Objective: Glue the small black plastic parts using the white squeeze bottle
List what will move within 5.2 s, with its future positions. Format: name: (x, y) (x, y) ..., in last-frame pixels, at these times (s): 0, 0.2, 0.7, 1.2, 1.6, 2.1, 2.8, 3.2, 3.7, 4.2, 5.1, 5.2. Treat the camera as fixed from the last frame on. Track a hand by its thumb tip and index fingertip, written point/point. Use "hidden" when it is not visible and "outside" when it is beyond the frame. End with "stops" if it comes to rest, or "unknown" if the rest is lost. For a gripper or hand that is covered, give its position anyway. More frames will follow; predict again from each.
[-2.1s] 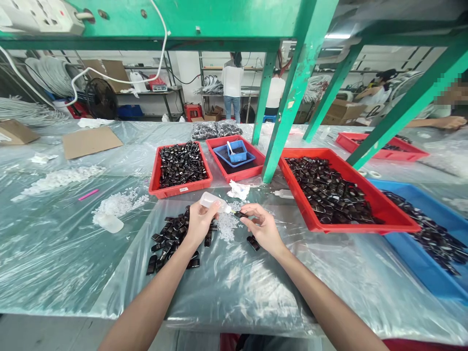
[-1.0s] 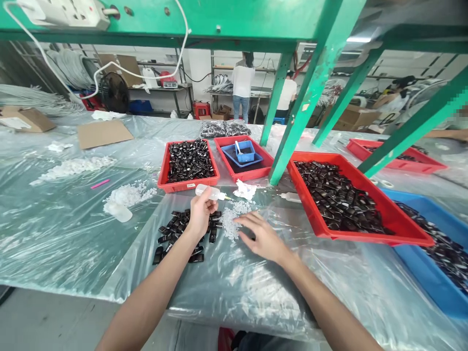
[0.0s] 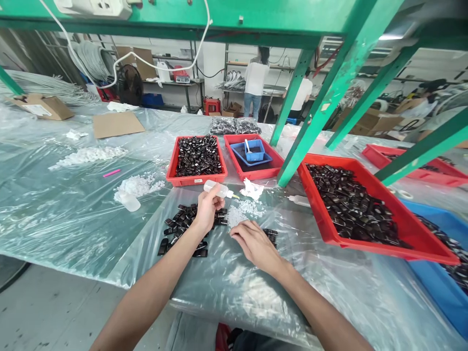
white squeeze bottle: (216, 189) (217, 190) (218, 191) (220, 191) (222, 193) (226, 195) (227, 197) stops
small black plastic part: (232, 233) (253, 220) (252, 220) (253, 209) (251, 212) stops
left hand: (221, 184)/(222, 193) (222, 184)/(222, 192) (222, 185)/(223, 193) (224, 186)/(223, 195) (228, 188)/(225, 198) (233, 192)/(231, 202) (235, 194)/(232, 205) (236, 195)/(232, 205) (238, 201)/(236, 203) stops
right hand: (235, 234)/(232, 238) (250, 221)/(247, 223) (247, 222)/(244, 219) (250, 215)/(250, 213) stops

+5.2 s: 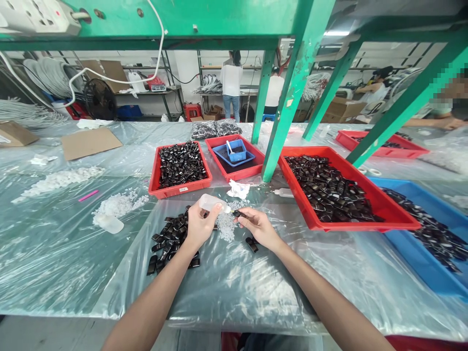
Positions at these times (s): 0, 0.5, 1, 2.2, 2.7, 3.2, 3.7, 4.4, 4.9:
white squeeze bottle: (213, 204) (214, 206) (213, 203) (195, 196) (194, 196) (194, 195) (196, 196) stops
small black plastic part: (237, 214) (238, 213) (238, 214) (258, 223) hidden hidden hidden hidden hidden
small black plastic part: hidden hidden hidden hidden (211, 228) (223, 234) (242, 212) (244, 224) (246, 204)
left hand: (221, 203)/(221, 205) (222, 206)/(221, 205) (221, 202)/(220, 206) (201, 191)/(201, 200) (200, 190)/(201, 202) (200, 190)/(200, 201) (201, 191)/(201, 199) stops
right hand: (237, 217)/(234, 217) (237, 217)/(235, 215) (237, 218)/(235, 215) (259, 220)/(255, 225) (220, 243)/(210, 233) (223, 236)/(227, 237) (242, 213)/(242, 213) (237, 223)/(236, 229) (246, 208)/(243, 201)

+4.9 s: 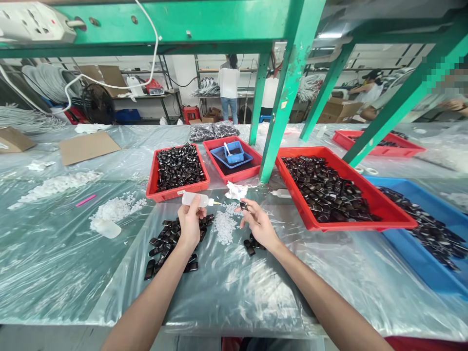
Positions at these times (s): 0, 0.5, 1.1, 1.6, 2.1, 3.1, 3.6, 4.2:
white squeeze bottle: (195, 200) (201, 201) (207, 203) (208, 204) (207, 206) stops
small black plastic part: (244, 206) (234, 213) stops
left hand: (200, 194)/(201, 204) (208, 197)/(208, 208) (213, 198)/(214, 209) (214, 200)/(214, 211) (217, 205)/(216, 207) (214, 203)/(215, 207) (217, 210)/(216, 208) (215, 206)/(217, 207)
right hand: (243, 210)/(240, 203) (235, 216)/(231, 214) stops

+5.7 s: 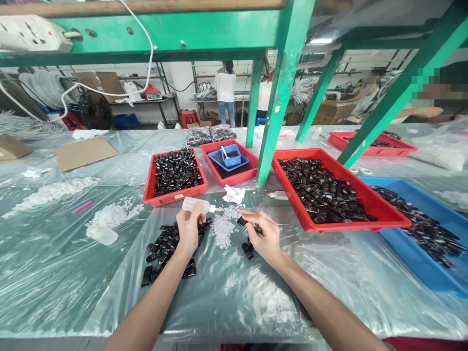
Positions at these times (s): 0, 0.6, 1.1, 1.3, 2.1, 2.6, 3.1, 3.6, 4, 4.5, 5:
white squeeze bottle: (197, 206) (193, 203) (192, 205) (190, 203) (178, 201) (177, 201) (182, 202) (186, 203) (194, 204) (199, 205) (201, 205)
small black plastic part: (242, 221) (243, 208) (252, 217) (254, 223) hidden hidden hidden hidden hidden hidden hidden
small black plastic part: hidden hidden hidden hidden hidden (206, 225) (231, 218) (238, 216) (228, 215) stops
left hand: (201, 201)/(203, 210) (195, 197)/(198, 204) (194, 197)/(195, 204) (192, 197)/(192, 204) (180, 193)/(184, 202) (176, 191)/(183, 202) (183, 193)/(186, 203) (189, 195)/(191, 204) (198, 198)/(198, 204) (204, 199)/(202, 207) (207, 200)/(206, 210)
right hand: (247, 220)/(241, 222) (240, 212)/(242, 211) (252, 217)/(251, 220) (254, 220)/(252, 224) (213, 232)/(207, 224) (206, 227)/(207, 226) (231, 220)/(231, 226) (237, 214)/(242, 225) (232, 218)/(227, 217) stops

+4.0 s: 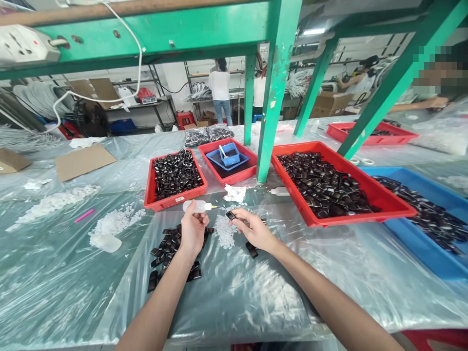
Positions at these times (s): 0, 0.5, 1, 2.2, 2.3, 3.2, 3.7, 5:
white squeeze bottle: (195, 207) (200, 208) (202, 207) (206, 213) (206, 213) (206, 215) (206, 215) (192, 206)
small black plastic part: (230, 215) (230, 215) (230, 216) (231, 216) (231, 216) (231, 217) (232, 217) (255, 214)
left hand: (198, 200)/(199, 206) (204, 201)/(204, 209) (207, 202)/(207, 212) (214, 213)/(213, 212) (214, 213)/(214, 212) (214, 214)/(214, 212) (214, 214)/(214, 213) (198, 201)/(198, 210)
right hand: (234, 219)/(229, 217) (233, 218)/(229, 217) (234, 218)/(229, 217) (233, 218)/(230, 217) (233, 218)/(230, 217) (234, 218)/(229, 217) (234, 218)/(229, 217) (260, 214)/(254, 216)

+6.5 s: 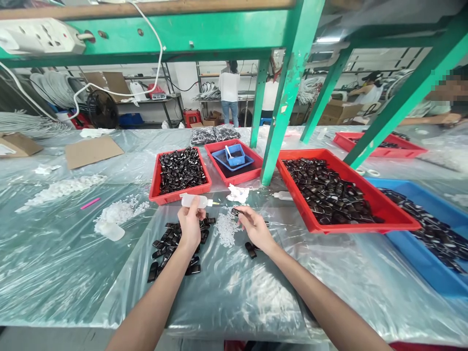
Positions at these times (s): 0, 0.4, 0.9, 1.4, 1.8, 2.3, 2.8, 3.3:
white squeeze bottle: (195, 201) (195, 202) (196, 201) (202, 203) (204, 204) (207, 205) (207, 205) (209, 210)
small black plastic part: (235, 212) (245, 217) (245, 214) (233, 213) stops
left hand: (199, 195)/(199, 203) (200, 196)/(200, 204) (201, 196)/(202, 204) (208, 199)/(208, 208) (210, 198)/(210, 210) (213, 200)/(213, 212) (213, 201)/(213, 213) (219, 211)/(216, 208)
right hand: (237, 214)/(235, 210) (243, 215)/(245, 220) (244, 211)/(244, 218) (235, 218)/(236, 216) stops

